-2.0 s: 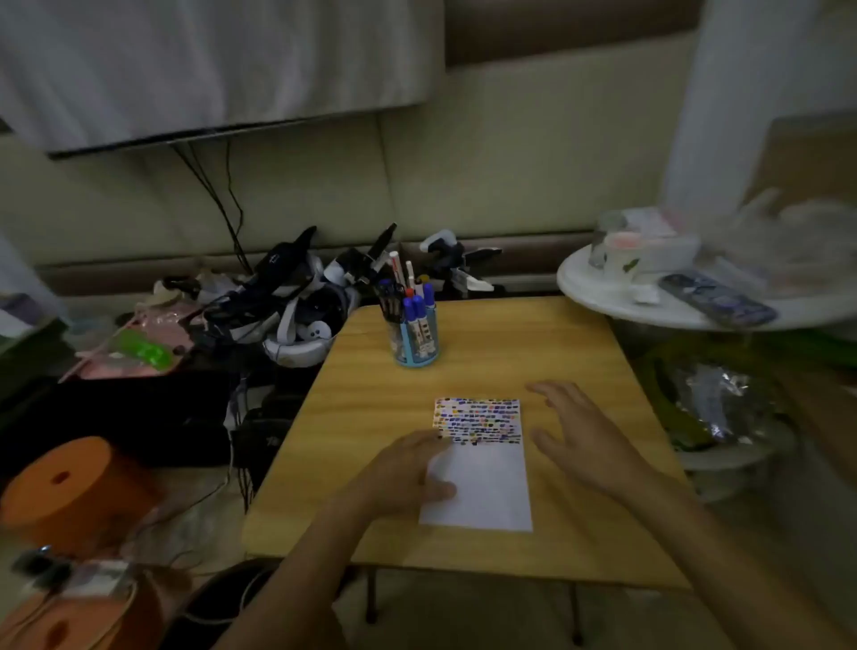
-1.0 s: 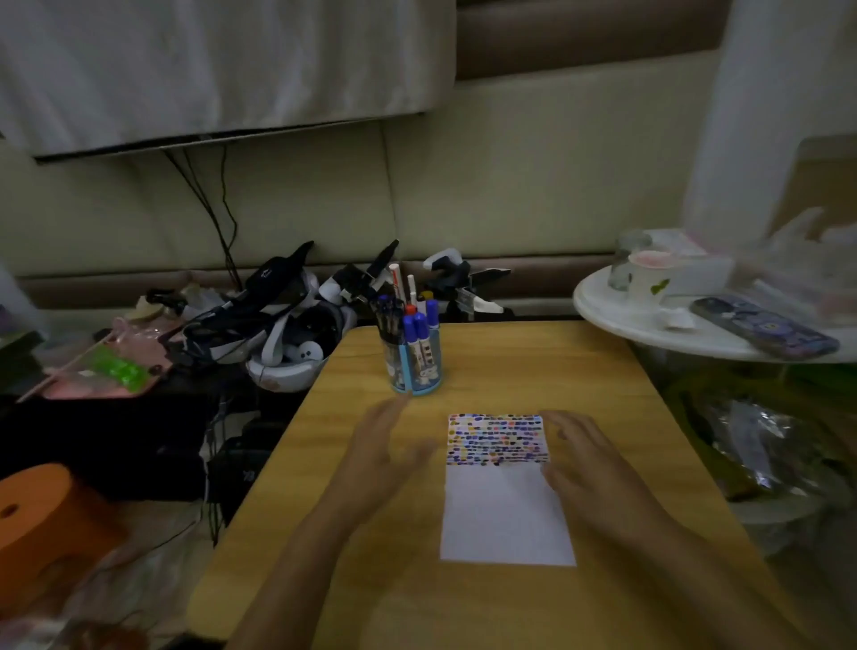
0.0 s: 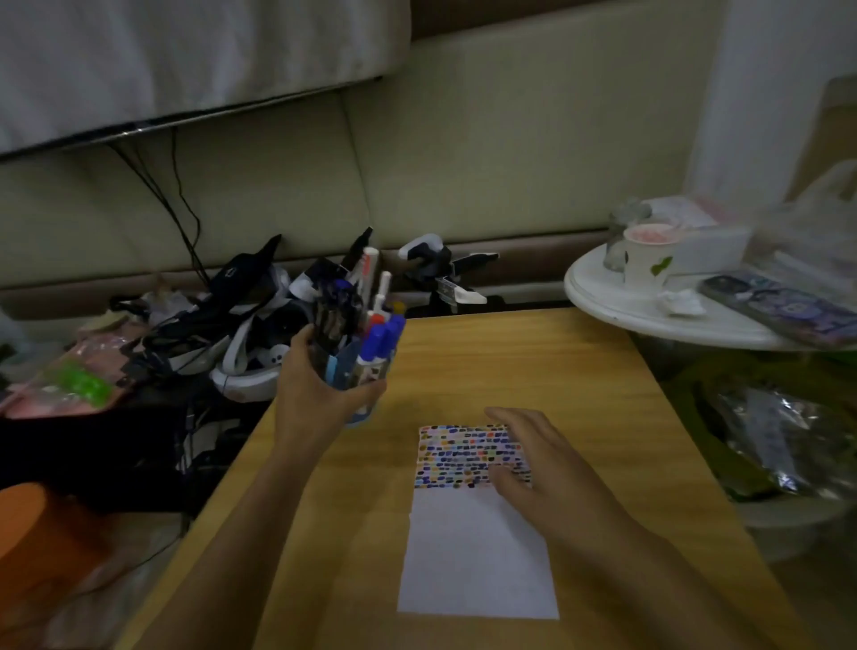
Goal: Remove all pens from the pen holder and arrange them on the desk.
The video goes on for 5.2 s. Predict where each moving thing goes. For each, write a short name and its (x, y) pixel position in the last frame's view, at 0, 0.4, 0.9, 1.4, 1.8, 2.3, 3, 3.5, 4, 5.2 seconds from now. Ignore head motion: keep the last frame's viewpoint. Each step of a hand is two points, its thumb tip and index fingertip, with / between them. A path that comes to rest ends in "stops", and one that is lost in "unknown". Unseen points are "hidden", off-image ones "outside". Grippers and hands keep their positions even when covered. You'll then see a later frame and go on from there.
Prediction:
blue pen holder: (345, 381) (375, 418) (394, 417) (377, 411) (352, 394) (352, 395) (357, 397) (363, 400) (391, 405) (384, 401)
red whiteboard marker: (364, 284) (441, 368) (458, 390) (477, 382) (486, 389) (459, 409) (455, 409) (423, 404) stops
bunch of black gel pens: hidden (402, 399) (438, 412) (417, 406) (377, 371) (380, 373) (386, 377) (397, 385) (425, 394) (427, 393)
bunch of blue- and red-capped markers: (367, 357) (414, 432) (426, 448) (409, 435) (390, 400) (388, 401) (391, 406) (394, 414) (415, 432) (408, 426)
left hand: (386, 385)/(332, 331) (407, 454)/(374, 364) (412, 460)/(404, 370) (398, 452)/(383, 362) (381, 432)/(353, 350) (381, 435)/(351, 350) (381, 439)/(356, 351) (386, 441)/(362, 349) (413, 448)/(391, 359) (404, 447)/(381, 355)
right hand: (489, 460)/(482, 404) (453, 432)/(469, 374) (493, 394)/(481, 383) (531, 383)/(518, 377) (547, 389)/(535, 383) (519, 420)/(506, 412) (521, 418)/(500, 399) (484, 407)/(487, 367) (422, 397)/(422, 362) (432, 401)/(436, 377)

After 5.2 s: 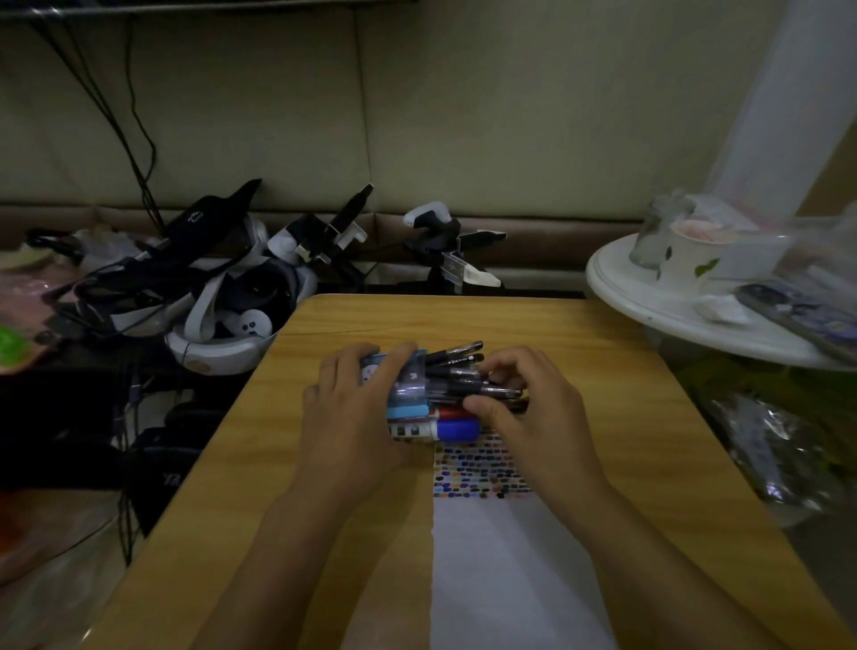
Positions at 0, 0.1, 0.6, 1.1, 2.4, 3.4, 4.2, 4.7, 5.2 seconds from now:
blue pen holder: (402, 393) (402, 391) (393, 389) (367, 376) (358, 377) (379, 385) (402, 392) (402, 391) (392, 385)
bunch of black gel pens: (465, 389) (465, 389) (475, 383) (552, 371) (514, 399) hidden hidden hidden (519, 409)
bunch of black marker and gel pens: hidden hidden hidden (408, 357) (400, 355) (426, 367) (445, 380) (454, 377) (462, 363)
bunch of blue- and red-capped markers: (437, 426) (437, 425) (431, 417) (411, 396) (404, 397) (424, 412) (442, 424) (441, 423) (434, 412)
left hand: (423, 447)/(406, 338) (424, 446)/(405, 337) (413, 438)/(396, 331) (390, 425)/(363, 324) (386, 429)/(360, 322) (402, 440)/(390, 330) (424, 452)/(413, 336) (419, 451)/(412, 336) (416, 445)/(398, 330)
right hand: (469, 399)/(479, 371) (469, 402)/(476, 374) (500, 388)/(491, 363) (581, 375)/(576, 355) (511, 416)/(509, 388) (486, 369)/(493, 308) (470, 374)/(462, 336) (483, 370)/(470, 340) (500, 355)/(486, 330)

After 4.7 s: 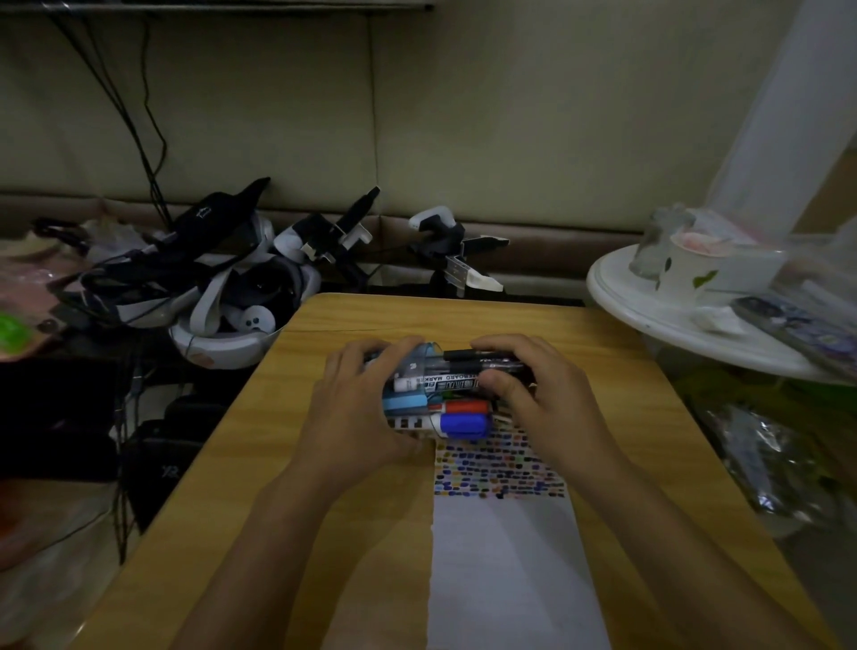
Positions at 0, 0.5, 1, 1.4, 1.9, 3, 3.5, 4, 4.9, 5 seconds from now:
blue pen holder: (406, 389) (396, 382) (388, 378) (386, 375) (380, 373) (380, 373) (379, 373) (380, 374) stops
bunch of black marker and gel pens: (458, 375) (461, 365) (477, 356) (508, 334) (553, 374) (540, 386) (537, 389) (540, 390) (519, 393) (519, 393)
bunch of blue- and red-capped markers: (443, 421) (436, 410) (431, 402) (428, 398) (422, 393) (422, 395) (423, 396) (423, 397) (424, 404) (424, 410)
left hand: (420, 448)/(417, 335) (418, 442)/(404, 329) (409, 438)/(396, 325) (408, 435)/(394, 323) (406, 434)/(389, 323) (405, 436)/(388, 323) (405, 438)/(390, 324) (406, 439)/(392, 325) (404, 445)/(395, 331) (405, 449)/(399, 334)
right hand: (486, 369)/(474, 340) (504, 356)/(490, 331) (519, 343)/(507, 316) (552, 336)/(539, 309) (587, 368)/(582, 351) (543, 389)/(542, 388) (560, 387)/(542, 370) (568, 385)/(543, 371) (544, 365)/(528, 348) (510, 341)/(489, 327)

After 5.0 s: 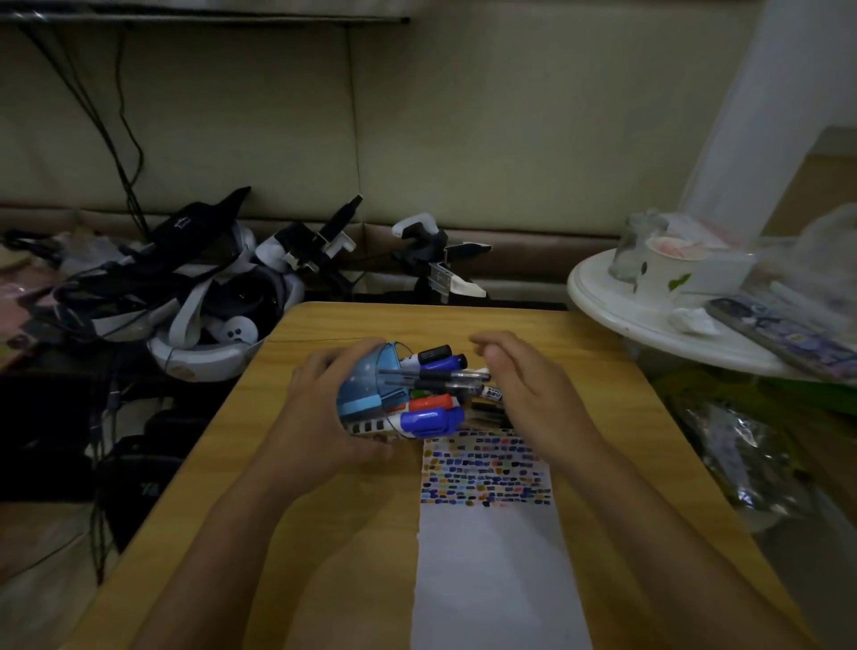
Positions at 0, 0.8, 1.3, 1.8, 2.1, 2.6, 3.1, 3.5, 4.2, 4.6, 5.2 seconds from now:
blue pen holder: (367, 389) (375, 396) (370, 393) (368, 392) (364, 390) (363, 390) (360, 387) (352, 377) (354, 378) (355, 380) (360, 384)
bunch of blue marker and gel pens: (431, 373) (431, 383) (436, 376) (441, 371) (447, 366) (455, 357) (480, 321) (548, 339) (505, 379) (499, 389) (506, 393)
pair of white markers with black caps: (422, 358) hidden hidden hidden hidden hidden (420, 359) (407, 344) (412, 346) (414, 348) (422, 356)
bunch of blue- and red-capped markers: (408, 418) (414, 432) (410, 427) (409, 422) (405, 417) (404, 417) (402, 410) (393, 391) (394, 394) (396, 397) (401, 405)
left hand: (391, 458)/(382, 342) (393, 469)/(395, 348) (391, 464)/(387, 344) (390, 461)/(385, 343) (389, 457)/(379, 339) (389, 457)/(376, 339) (388, 452)/(371, 337) (386, 441)/(359, 332) (388, 443)/(361, 332) (387, 444)/(363, 333) (387, 451)/(371, 337)
right hand: (492, 346)/(471, 333) (440, 390)/(436, 355) (451, 383)/(444, 363) (463, 377)/(450, 350) (472, 369)/(461, 343) (484, 351)/(469, 334) (537, 322)/(518, 306) (590, 345)/(574, 336) (527, 376)/(515, 365) (521, 394)/(511, 379) (530, 363)/(517, 354)

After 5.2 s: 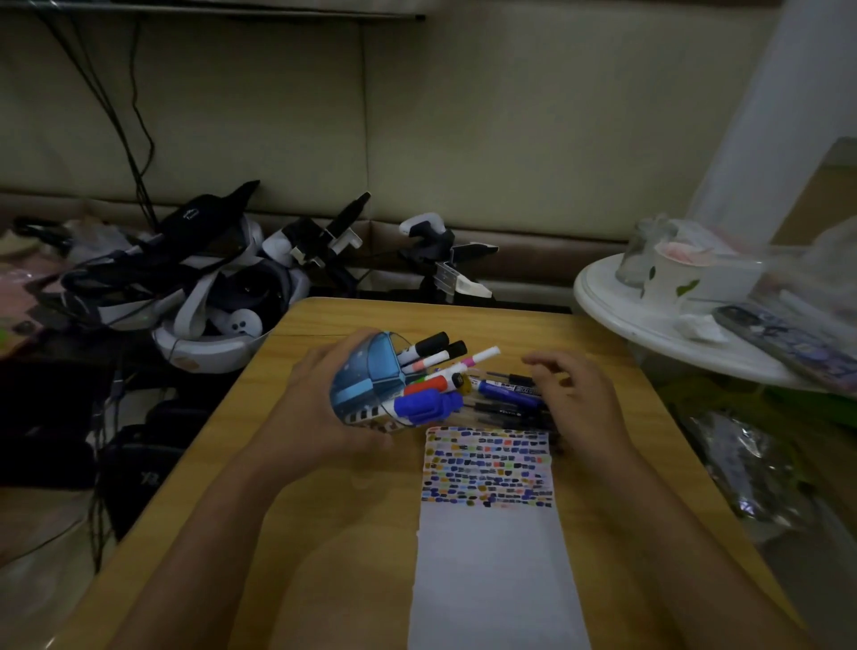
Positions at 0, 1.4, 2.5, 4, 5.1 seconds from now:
blue pen holder: (364, 379) (378, 392) (370, 374) (361, 372) (367, 376)
pair of white markers with black caps: (427, 354) (435, 373) (536, 316) (510, 396) (506, 395)
bunch of blue- and red-capped markers: (404, 402) (413, 427) (406, 392) (395, 386) (402, 395)
left hand: (389, 448)/(376, 332) (393, 464)/(396, 343) (395, 437)/(371, 328) (393, 436)/(365, 326) (397, 444)/(373, 330)
right hand: (535, 365)/(523, 355) (445, 374)/(430, 349) (588, 315)/(576, 305) (550, 386)/(550, 390) (536, 379)/(533, 360)

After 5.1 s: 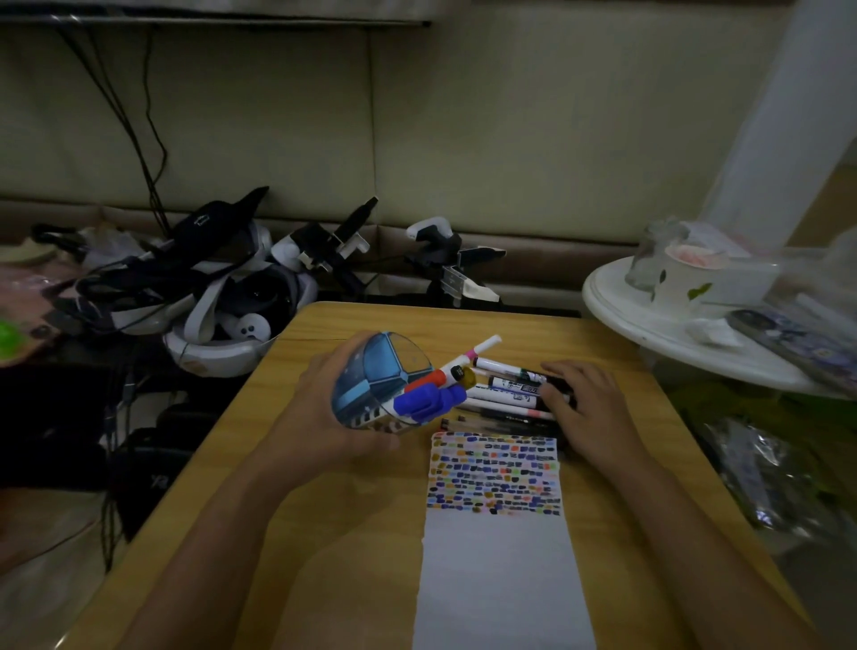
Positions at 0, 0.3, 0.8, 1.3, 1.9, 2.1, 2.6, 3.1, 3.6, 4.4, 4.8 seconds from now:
blue pen holder: (372, 381) (385, 390) (385, 385) (389, 378) (381, 371) (382, 369) (382, 370) (367, 367) (371, 367) (379, 371) (388, 386)
bunch of blue- and red-capped markers: (407, 401) (416, 420) (412, 409) (424, 408) (432, 393) (439, 387) (479, 368) (539, 372) (528, 376) (520, 380) (512, 378)
left hand: (402, 450)/(378, 334) (402, 461)/(392, 342) (408, 456)/(395, 337) (409, 445)/(393, 331) (410, 437)/(383, 325) (408, 433)/(379, 324) (409, 422)/(379, 322) (400, 410)/(349, 317) (396, 414)/(356, 318) (404, 424)/(372, 321) (403, 448)/(392, 337)
right hand: (544, 384)/(541, 364) (477, 342)/(457, 333) (422, 420)/(412, 389) (446, 417)/(428, 387) (471, 399)/(453, 362) (480, 388)/(463, 353) (510, 356)/(502, 339) (567, 362)/(562, 350) (552, 378)/(544, 360) (552, 379)/(540, 362) (529, 326)/(509, 314)

